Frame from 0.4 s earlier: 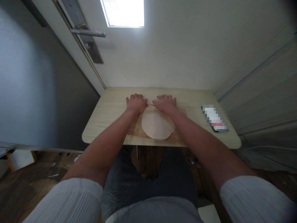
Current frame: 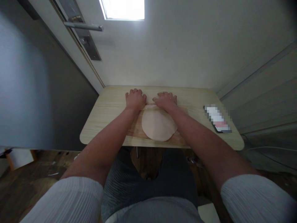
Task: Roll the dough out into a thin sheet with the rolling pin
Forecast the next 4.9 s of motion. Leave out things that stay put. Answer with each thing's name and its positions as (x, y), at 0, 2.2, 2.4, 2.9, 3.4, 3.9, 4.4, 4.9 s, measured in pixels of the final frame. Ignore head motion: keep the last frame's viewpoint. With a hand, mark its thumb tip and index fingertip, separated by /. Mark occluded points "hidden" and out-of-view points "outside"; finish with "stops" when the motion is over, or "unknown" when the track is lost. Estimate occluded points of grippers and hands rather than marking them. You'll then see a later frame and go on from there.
wooden rolling pin: (150, 102) (152, 105) (151, 104) (150, 100) (151, 102) (159, 97) (162, 110) (170, 111)
flat dough sheet: (159, 123) (159, 123) (159, 123) (159, 123) (159, 123) (159, 121) (156, 116) (158, 116)
left hand: (144, 94)/(142, 94) (145, 104)/(145, 103) (146, 103)/(145, 101) (145, 93)/(143, 97) (143, 102)/(142, 102) (140, 108)/(139, 104) (137, 117)/(136, 111) (145, 121)/(146, 114)

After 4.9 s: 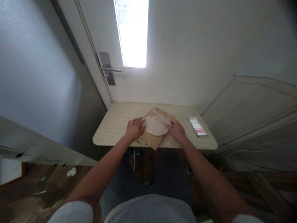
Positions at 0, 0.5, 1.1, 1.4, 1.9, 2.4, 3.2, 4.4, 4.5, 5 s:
wooden rolling pin: (163, 120) (162, 118) (154, 113) (157, 121) (158, 125) (158, 123) (158, 126) (158, 122) (158, 123) (158, 125)
left hand: (144, 127)/(145, 122) (145, 129)/(145, 124) (163, 151)/(161, 138) (160, 151)/(163, 142) (150, 120)/(149, 115) (151, 114)/(151, 111) (152, 124)/(151, 116) (152, 116)/(151, 112) (152, 117)/(151, 112) (153, 121)/(152, 115)
right hand: (168, 125)/(169, 124) (166, 123)/(166, 122) (159, 117)/(159, 115) (164, 125)/(164, 122) (163, 128)/(165, 125) (164, 117)/(167, 114) (164, 126)/(168, 121) (163, 117)/(166, 113) (163, 118)/(167, 114) (164, 124)/(167, 119)

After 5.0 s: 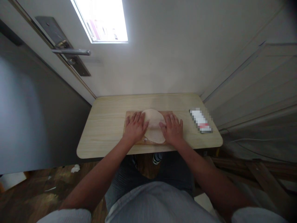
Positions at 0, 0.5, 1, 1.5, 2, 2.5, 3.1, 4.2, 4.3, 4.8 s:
wooden rolling pin: (154, 126) (155, 130) (156, 137) (156, 139) (156, 140) (155, 128) (148, 118) (148, 114) (148, 114) (148, 118)
left hand: (148, 123)/(146, 113) (147, 131)/(146, 121) (147, 148)/(147, 135) (146, 151)/(147, 138) (143, 150)/(144, 139) (137, 150)/(133, 140) (134, 130)/(133, 125) (141, 105)/(138, 105) (141, 106)/(138, 105) (142, 108)/(138, 105)
right hand: (161, 123)/(165, 115) (160, 134)/(169, 122) (162, 151)/(172, 134) (166, 152)/(173, 138) (170, 145)/(169, 139) (168, 135)/(167, 130) (159, 122)/(157, 118) (152, 111)/(154, 104) (152, 111)/(155, 104) (152, 114)/(156, 107)

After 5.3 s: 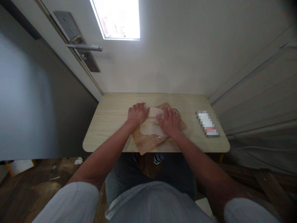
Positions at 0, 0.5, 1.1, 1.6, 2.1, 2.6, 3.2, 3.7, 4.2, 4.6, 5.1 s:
wooden rolling pin: (154, 120) (153, 123) (154, 125) (154, 129) (154, 133) (154, 136) (154, 126) (152, 118) (153, 125) (153, 129) (154, 133)
left hand: (148, 109)/(144, 104) (148, 112)/(145, 107) (148, 118)/(144, 111) (147, 125)/(143, 115) (145, 132)/(141, 121) (145, 140)/(141, 127) (146, 121)/(141, 113) (145, 114)/(141, 108) (146, 119)/(143, 112) (146, 127)/(144, 118) (146, 135)/(145, 124)
right hand: (159, 116)/(164, 109) (158, 122)/(165, 112) (157, 129)/(164, 118) (156, 138)/(163, 125) (155, 147)/(163, 132) (155, 155)/(163, 138) (156, 130)/(161, 119) (156, 118)/(160, 110) (156, 125)/(162, 115) (156, 135)/(163, 122) (156, 146)/(163, 130)

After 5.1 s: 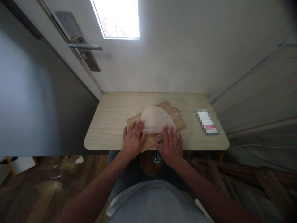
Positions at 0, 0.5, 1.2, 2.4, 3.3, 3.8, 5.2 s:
wooden rolling pin: (154, 131) (154, 133) (162, 120) (161, 120) (162, 125) (162, 129) (162, 136)
left hand: (146, 133)/(145, 122) (146, 138)/(145, 127) (153, 124)/(153, 119) (156, 108)/(153, 101) (155, 116)/(153, 106) (155, 121)/(153, 112) (154, 138)/(153, 126)
right hand: (155, 143)/(163, 128) (156, 148)/(163, 132) (172, 124)/(172, 119) (165, 112)/(170, 106) (166, 121)/(171, 113) (166, 126)/(171, 118) (171, 140)/(170, 133)

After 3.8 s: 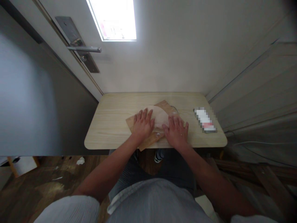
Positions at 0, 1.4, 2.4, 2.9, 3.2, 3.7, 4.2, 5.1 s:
wooden rolling pin: (160, 128) (161, 134) (165, 118) (169, 119) (168, 119) (165, 123) (164, 129) (165, 124)
left hand: (154, 120)/(152, 111) (153, 136)/(151, 125) (154, 106)/(152, 101) (164, 103)/(162, 98) (163, 105)/(161, 101) (161, 112)/(162, 105) (161, 121)/(162, 113) (163, 114)/(162, 106)
right hand: (164, 125)/(169, 117) (169, 138)/(168, 132) (172, 121)/(171, 117) (177, 123)/(177, 120) (173, 112)/(174, 110) (168, 118)/(171, 111) (166, 126)/(169, 117) (168, 118)/(170, 112)

